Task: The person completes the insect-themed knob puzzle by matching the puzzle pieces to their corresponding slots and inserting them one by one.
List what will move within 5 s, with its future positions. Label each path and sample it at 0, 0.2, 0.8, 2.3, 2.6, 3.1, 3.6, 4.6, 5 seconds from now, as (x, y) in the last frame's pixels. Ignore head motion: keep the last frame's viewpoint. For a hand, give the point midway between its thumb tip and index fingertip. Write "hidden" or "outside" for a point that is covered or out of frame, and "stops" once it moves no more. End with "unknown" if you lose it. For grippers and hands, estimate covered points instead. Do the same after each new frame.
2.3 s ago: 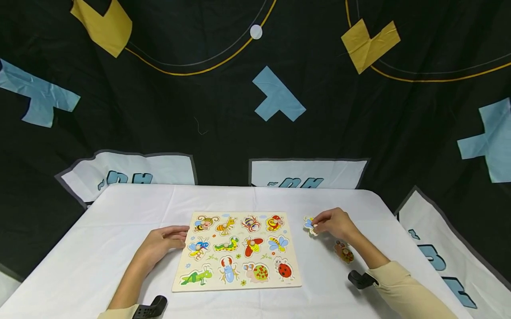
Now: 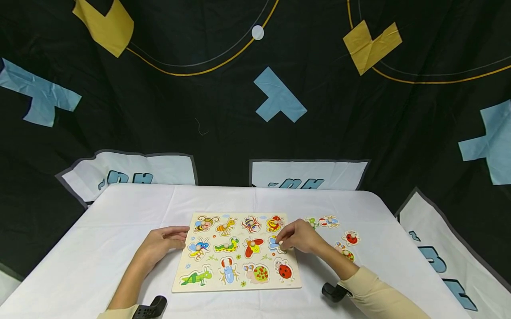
right hand: (273, 244) (273, 244) (272, 245) (275, 240) (282, 235) (292, 226) (301, 221) (304, 225) (304, 225)

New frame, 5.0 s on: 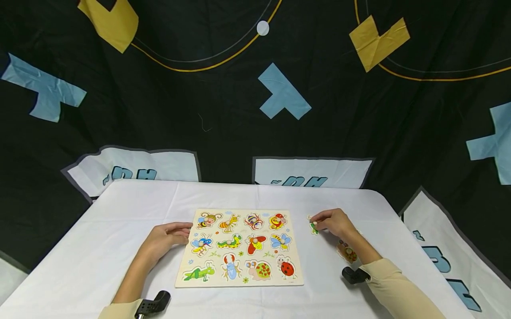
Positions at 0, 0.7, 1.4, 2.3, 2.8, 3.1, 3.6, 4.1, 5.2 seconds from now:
green mantis puzzle piece: (314, 226) (311, 226) (304, 227) (285, 232) (270, 236) (261, 240) (247, 247) (232, 254) (198, 272)
right hand: (307, 223) (305, 223) (299, 222) (283, 228) (269, 232) (260, 237) (246, 245) (232, 251) (201, 267)

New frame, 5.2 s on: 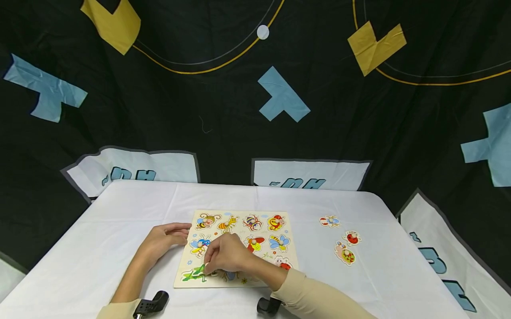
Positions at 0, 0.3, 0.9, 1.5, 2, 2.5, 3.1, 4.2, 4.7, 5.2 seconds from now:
right hand: (200, 268) (196, 270) (196, 270) (191, 271) (192, 271) (191, 272) (190, 273) (194, 270) (211, 257) (236, 243)

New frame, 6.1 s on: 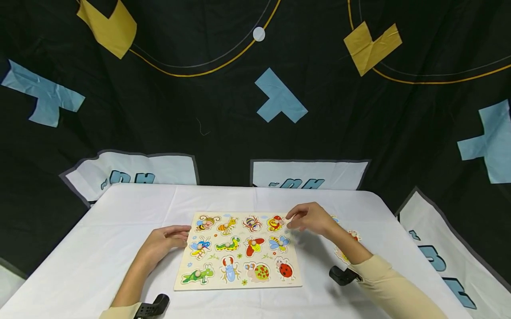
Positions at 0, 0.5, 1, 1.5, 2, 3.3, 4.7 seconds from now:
red and blue stag beetle puzzle piece: (335, 219) (335, 219) (335, 219) (335, 219) (326, 222) (326, 222) (320, 224)
right hand: (281, 222) (302, 211) (316, 210) (321, 216) (321, 220) (322, 220) (313, 222)

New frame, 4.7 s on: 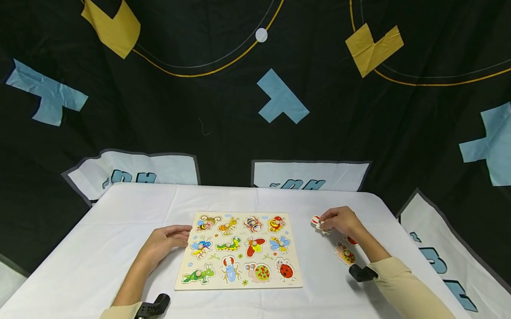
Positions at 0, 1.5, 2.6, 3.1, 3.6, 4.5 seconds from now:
red and blue stag beetle puzzle piece: (321, 224) (293, 237) (267, 249) (255, 256) (244, 261) (231, 269)
right hand: (314, 223) (284, 233) (259, 246) (247, 253) (236, 257) (224, 266)

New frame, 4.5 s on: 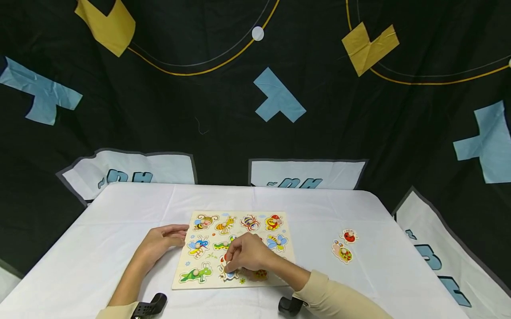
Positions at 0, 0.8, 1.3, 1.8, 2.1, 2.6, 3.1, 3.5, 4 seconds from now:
right hand: (221, 266) (219, 268) (220, 268) (219, 269) (219, 269) (221, 268) (225, 263) (236, 256) (256, 249)

